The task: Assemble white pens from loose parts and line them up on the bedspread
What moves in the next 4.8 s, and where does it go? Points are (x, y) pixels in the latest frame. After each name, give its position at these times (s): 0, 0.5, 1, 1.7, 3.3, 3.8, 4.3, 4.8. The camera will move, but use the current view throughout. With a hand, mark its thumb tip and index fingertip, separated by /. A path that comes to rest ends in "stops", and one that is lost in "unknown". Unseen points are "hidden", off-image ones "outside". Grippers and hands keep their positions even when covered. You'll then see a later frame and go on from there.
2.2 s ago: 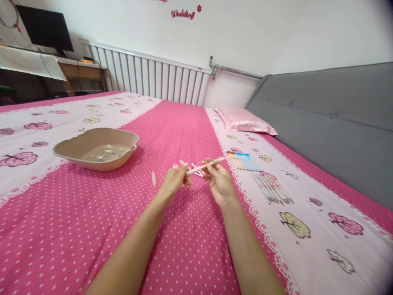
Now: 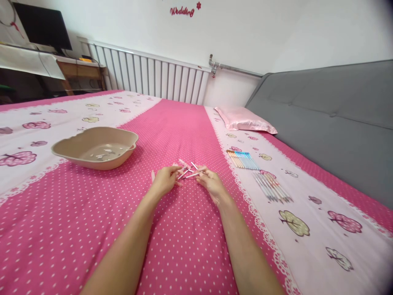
bunch of white pens: (272, 187) (272, 187) (270, 182) (227, 184) (206, 175) (228, 188) (236, 189) (236, 189)
white pen with pink cap: hidden hidden hidden hidden (193, 171) (196, 174) (200, 175) (203, 174)
left hand: (178, 173)/(183, 169) (186, 171)/(185, 170) (187, 169)/(185, 168) (183, 168)/(183, 168) (196, 183)/(196, 187) (194, 186)/(195, 188) (196, 187)/(195, 181) (196, 185)/(194, 186)
right hand: (197, 173)/(198, 169) (207, 172)/(207, 159) (259, 184)/(285, 180) (223, 187)/(228, 186) (203, 169)/(199, 172) (230, 180)/(237, 183) (197, 171)/(198, 176) (202, 168)/(204, 174)

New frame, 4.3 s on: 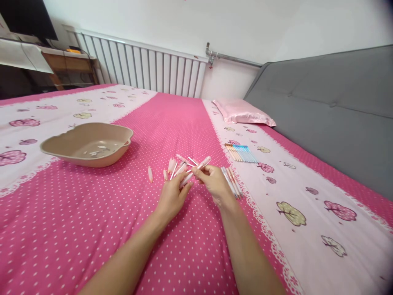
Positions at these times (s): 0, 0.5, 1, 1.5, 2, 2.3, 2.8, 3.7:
left hand: (193, 182)/(191, 176) (192, 180)/(190, 182) (185, 172)/(187, 180) (180, 170)/(185, 189) (185, 172)/(186, 185) (189, 176)/(185, 175) (182, 170)/(184, 188) (181, 170)/(184, 188)
right hand: (193, 166)/(194, 171) (198, 163)/(201, 169) (200, 164)/(202, 162) (199, 165)/(203, 159) (200, 167)/(204, 157) (201, 166)/(205, 157) (200, 166)/(205, 157) (208, 162)/(213, 155)

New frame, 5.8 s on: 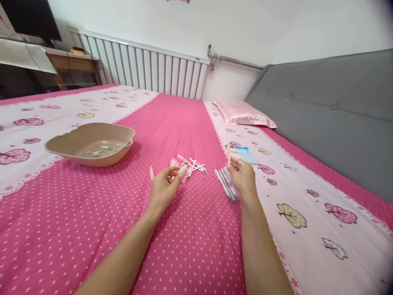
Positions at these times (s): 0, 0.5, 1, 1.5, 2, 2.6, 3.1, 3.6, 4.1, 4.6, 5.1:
white pen with pink cap: (229, 160) (196, 166) (197, 166) (197, 166) (198, 166) (199, 165) (198, 166) (198, 166) (195, 165) (205, 168) (191, 169)
translucent white pen barrel: hidden hidden hidden hidden hidden hidden hidden hidden (183, 170) (167, 168) (155, 155)
left hand: (184, 174)/(179, 170) (189, 178)/(187, 176) (190, 177)/(193, 188) (192, 178)/(185, 173) (188, 175)/(185, 173) (183, 169)/(186, 178) (181, 168)/(185, 185) (192, 178)/(186, 173) (181, 168)/(184, 179) (171, 170)/(169, 163) unknown
right hand: (226, 165)/(226, 159) (195, 164)/(198, 167) (196, 165)/(198, 166) (198, 166)/(197, 161) (199, 164)/(199, 161) (199, 163)/(199, 160) (199, 163)/(199, 160) (200, 163)/(200, 160) (200, 163)/(197, 161) (205, 165)/(206, 166) (211, 171)/(211, 162)

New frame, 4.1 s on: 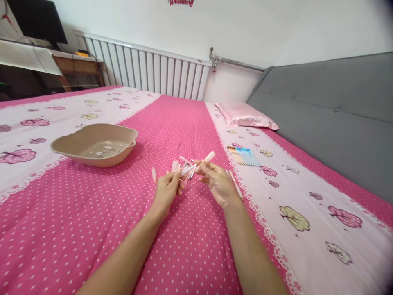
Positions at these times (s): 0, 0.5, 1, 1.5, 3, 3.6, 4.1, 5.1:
white pen with pink cap: (198, 166) (207, 168) (193, 169) (193, 169) hidden hidden hidden hidden
translucent white pen barrel: (186, 170) (170, 168) (158, 156) stops
left hand: (184, 169)/(186, 180) (174, 171)/(171, 164) unknown
right hand: (203, 163)/(200, 162) (207, 166)/(208, 167) (214, 172)/(213, 163) (236, 180)/(235, 174) (198, 168)/(200, 161) (204, 164)/(208, 160) (202, 165)/(206, 160) (201, 165)/(204, 160)

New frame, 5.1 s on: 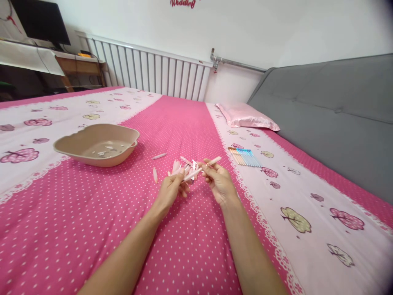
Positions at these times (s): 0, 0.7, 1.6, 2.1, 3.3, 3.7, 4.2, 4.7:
white pen with pink cap: (202, 169) (191, 170) (178, 173) hidden hidden hidden hidden hidden
left hand: (187, 171)/(191, 183) (181, 168)/(183, 185) (172, 172)/(169, 165) (168, 173)/(171, 171) (192, 179)/(190, 176) (193, 178)/(194, 182) (189, 174)/(192, 180) (183, 169)/(188, 187)
right hand: (202, 165)/(205, 161) (216, 159)/(219, 158) (206, 172)/(207, 169) (230, 183)/(232, 180) (198, 166)/(199, 168) (196, 167)/(199, 168) (200, 168)/(201, 160) (201, 167)/(206, 161)

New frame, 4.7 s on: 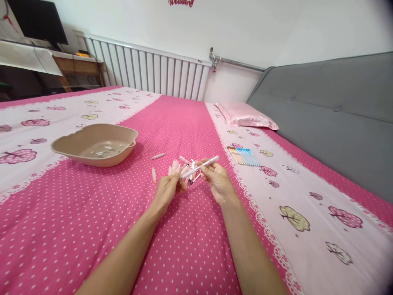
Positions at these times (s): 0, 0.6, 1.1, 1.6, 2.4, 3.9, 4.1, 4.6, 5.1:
white pen with lilac cap: (200, 167) (199, 168) (202, 166) (200, 167) (191, 165) hidden hidden hidden hidden
white pen with lilac cap: hidden hidden hidden hidden hidden hidden (227, 166) (197, 167) (200, 169)
left hand: (182, 169)/(187, 187) (182, 169)/(186, 184) (186, 173)/(188, 184) (190, 177)/(187, 175) (178, 166)/(182, 183) (172, 174)/(174, 171) (181, 172)/(178, 170) (190, 179)/(189, 175) (193, 181)/(196, 187)
right hand: (200, 166)/(204, 161) (200, 166)/(204, 160) (201, 166)/(205, 160) (201, 165)/(205, 160) (213, 157)/(209, 160) (229, 182)/(228, 179) (224, 166)/(222, 161) (195, 166)/(198, 166) (195, 168)/(199, 167)

